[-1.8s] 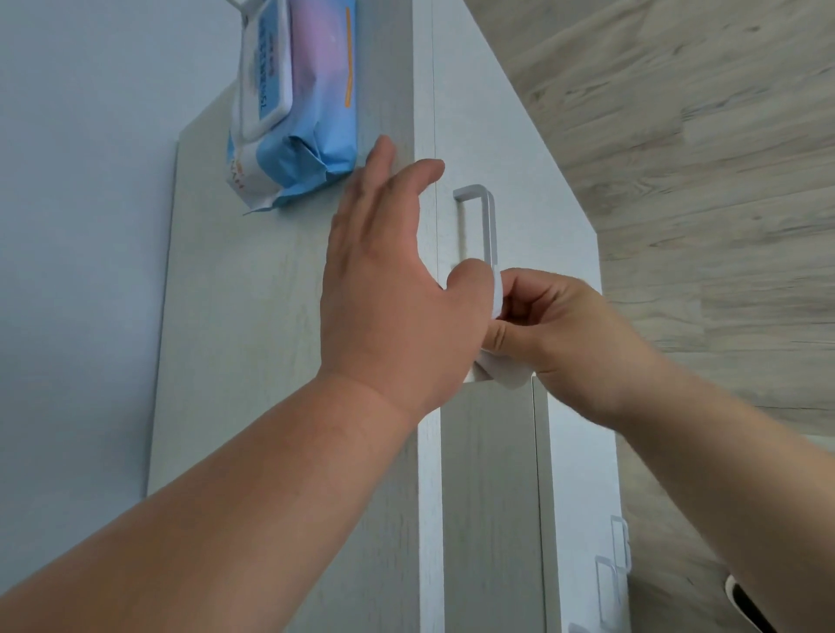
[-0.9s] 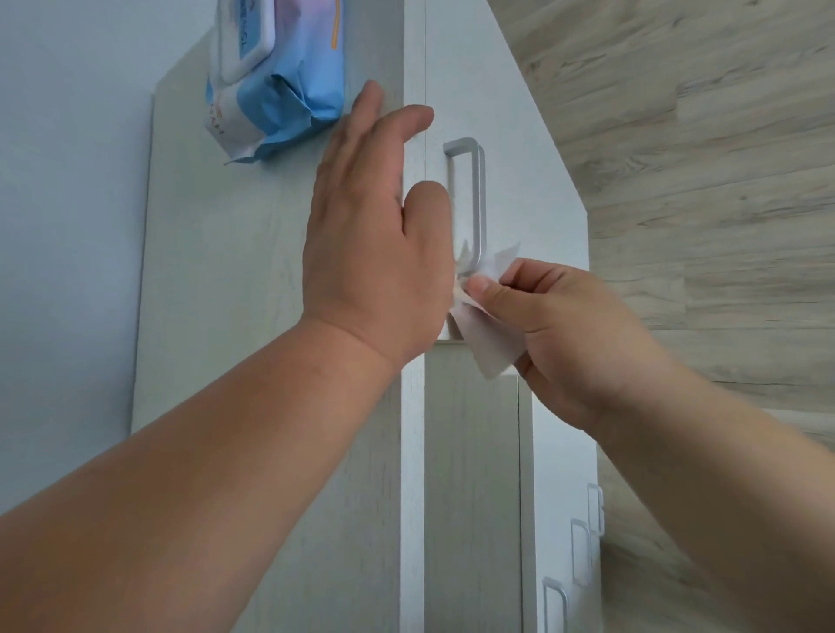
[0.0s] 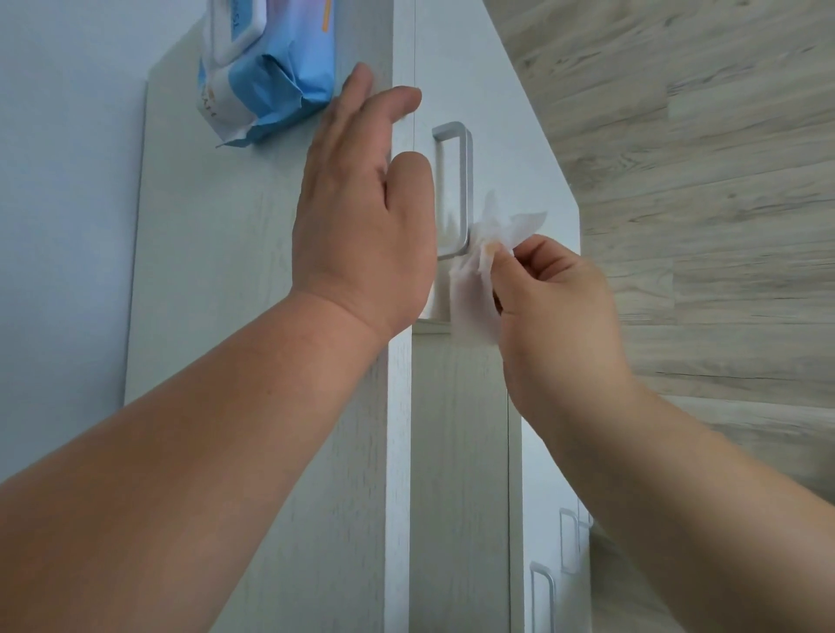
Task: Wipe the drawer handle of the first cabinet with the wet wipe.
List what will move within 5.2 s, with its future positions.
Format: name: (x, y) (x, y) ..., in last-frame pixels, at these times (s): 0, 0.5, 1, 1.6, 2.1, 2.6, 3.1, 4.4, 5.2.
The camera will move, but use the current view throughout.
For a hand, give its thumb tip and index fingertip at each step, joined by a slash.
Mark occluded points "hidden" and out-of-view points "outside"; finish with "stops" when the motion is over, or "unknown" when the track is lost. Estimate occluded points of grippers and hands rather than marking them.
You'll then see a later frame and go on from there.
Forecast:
white wet wipe: (481, 268) (472, 292) (551, 332) (650, 483) (587, 573) (556, 577) (555, 578) (553, 584) (539, 576)
left hand: (386, 158)/(412, 93) (392, 153)/(414, 91) (423, 188)/(415, 115) (563, 632)/(536, 573) outside/(494, 617) outside/(493, 626) outside/(489, 625) outside/(485, 619) outside/(488, 620)
right hand: (491, 252)/(494, 294) (461, 268)/(453, 296) (542, 311)/(533, 324) (643, 476)/(640, 488) (595, 571)/(596, 584) (563, 581)/(563, 579) (549, 572)/(551, 580) (548, 577)/(549, 581) (552, 571)/(546, 574)

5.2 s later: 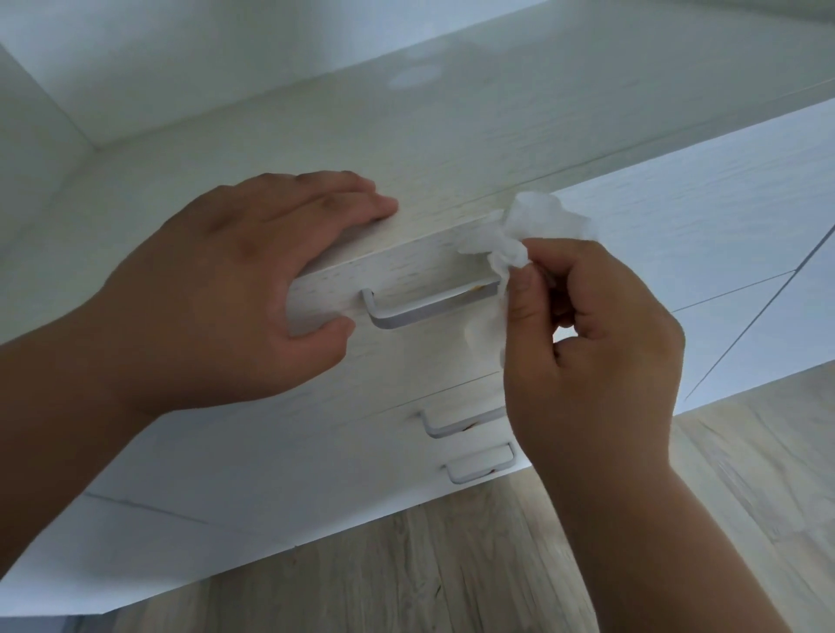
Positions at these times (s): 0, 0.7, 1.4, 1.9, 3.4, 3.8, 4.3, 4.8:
white wet wipe: (511, 248) (501, 259) (502, 256) (449, 329) (514, 305) (492, 309) (473, 323) (474, 329)
right hand: (532, 267)/(515, 266) (512, 276)/(505, 269) (519, 272)/(514, 255) (483, 298)/(449, 309) (533, 269)/(487, 305) (532, 268)/(487, 291) (504, 283)/(473, 316) (536, 262)/(482, 330)

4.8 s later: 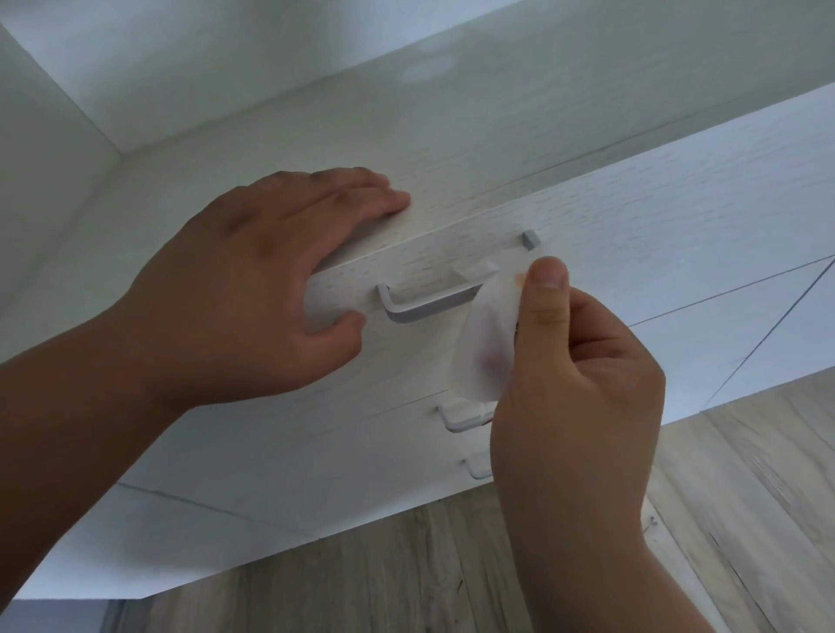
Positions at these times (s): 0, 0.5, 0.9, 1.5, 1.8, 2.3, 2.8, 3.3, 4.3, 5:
white wet wipe: (491, 324) (517, 310) (469, 324) (393, 349) (370, 363) (351, 334) (358, 340) (361, 338) (401, 353) (450, 307)
left hand: (359, 314)/(391, 198) (357, 315)/(392, 196) (360, 311)/(392, 194) (347, 304)/(390, 191) (298, 325)/(335, 198) (298, 324)/(328, 191) (299, 324)/(325, 197) (297, 326)/(338, 201) (289, 326)/(330, 201) (293, 323)/(330, 198)
right hand: (553, 253)/(498, 325) (569, 244)/(528, 277) (513, 271)/(480, 296) (426, 303)/(395, 350) (400, 317)/(375, 348) (380, 307)/(375, 331) (375, 316)/(379, 327) (380, 321)/(386, 311) (425, 330)/(451, 333) (478, 291)/(488, 286)

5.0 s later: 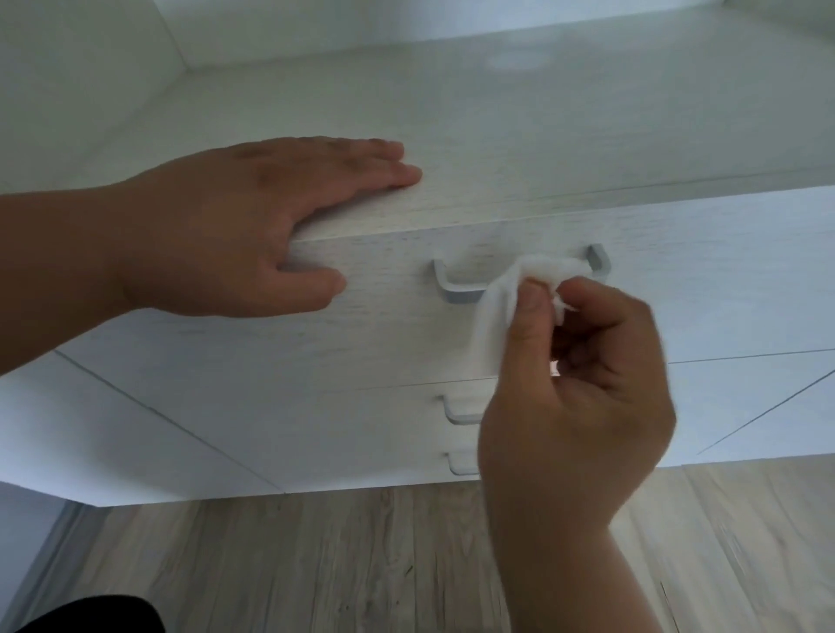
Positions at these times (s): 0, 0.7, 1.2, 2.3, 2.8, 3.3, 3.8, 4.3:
white wet wipe: (505, 298) (461, 298) (513, 293) (591, 282) (587, 296) (588, 310) (612, 282) (536, 317)
right hand: (537, 288)/(552, 286) (492, 305)/(499, 300) (549, 302)/(540, 284) (635, 266)/(598, 262) (631, 265)/(634, 258) (613, 281)/(634, 263) (639, 275)/(630, 263) (562, 289)/(583, 290)

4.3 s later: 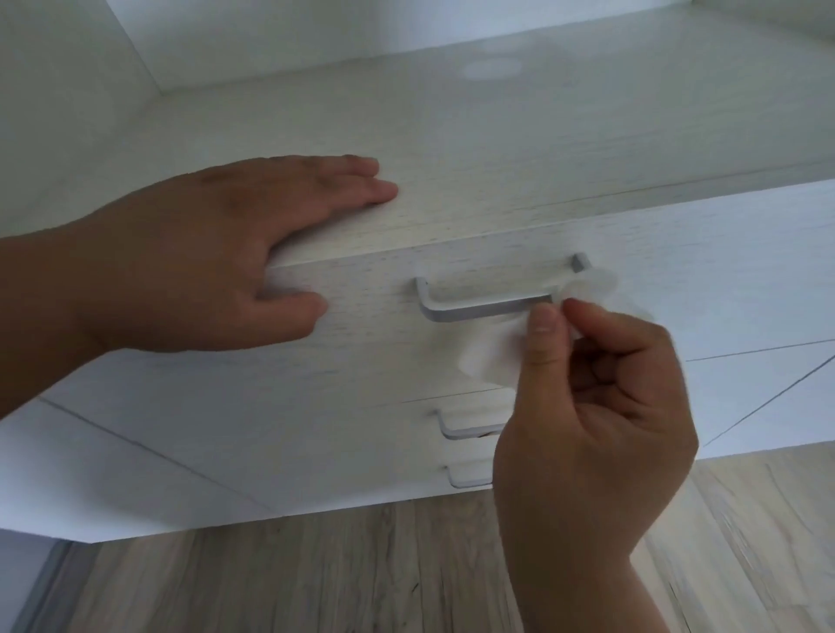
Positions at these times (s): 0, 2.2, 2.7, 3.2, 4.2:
white wet wipe: (522, 333) (470, 373) (442, 287) (436, 290) (421, 284)
right hand: (547, 302)/(567, 303) (433, 284)/(433, 304) (457, 274)/(485, 309) (411, 305)/(428, 288) (431, 278)/(426, 286)

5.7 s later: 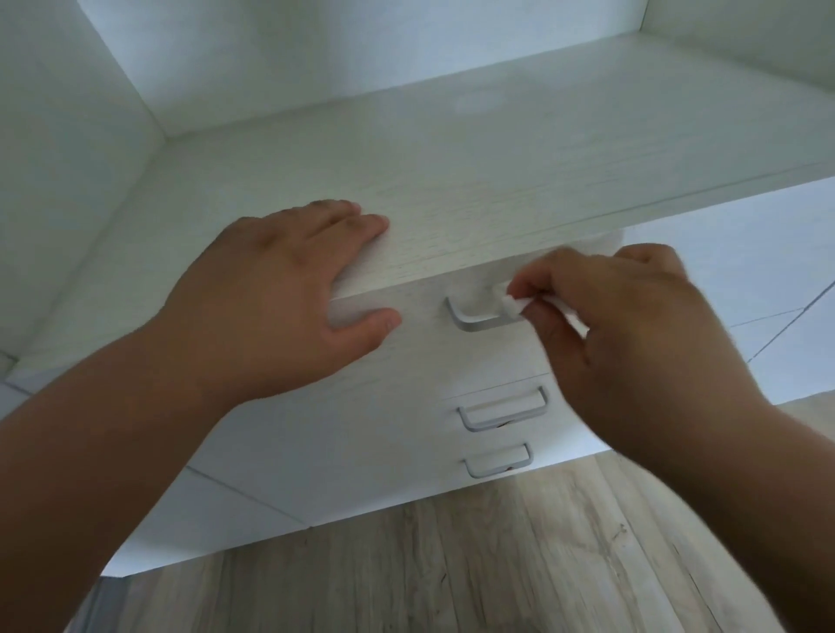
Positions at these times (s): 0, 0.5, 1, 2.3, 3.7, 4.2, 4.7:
white wet wipe: (514, 303) (524, 297) (615, 242) (543, 273) (620, 286) (564, 402) hidden
left hand: (398, 310)/(384, 213) (481, 333)/(473, 201) (481, 330)/(471, 200) (492, 331)/(479, 199) (485, 336)/(478, 187) (465, 340)/(461, 204) unknown
right hand: (529, 296)/(518, 297) (557, 296)/(535, 301) (660, 239)/(630, 242) (575, 301)/(546, 279) (634, 290)/(632, 272) (576, 395)/(570, 388) unknown

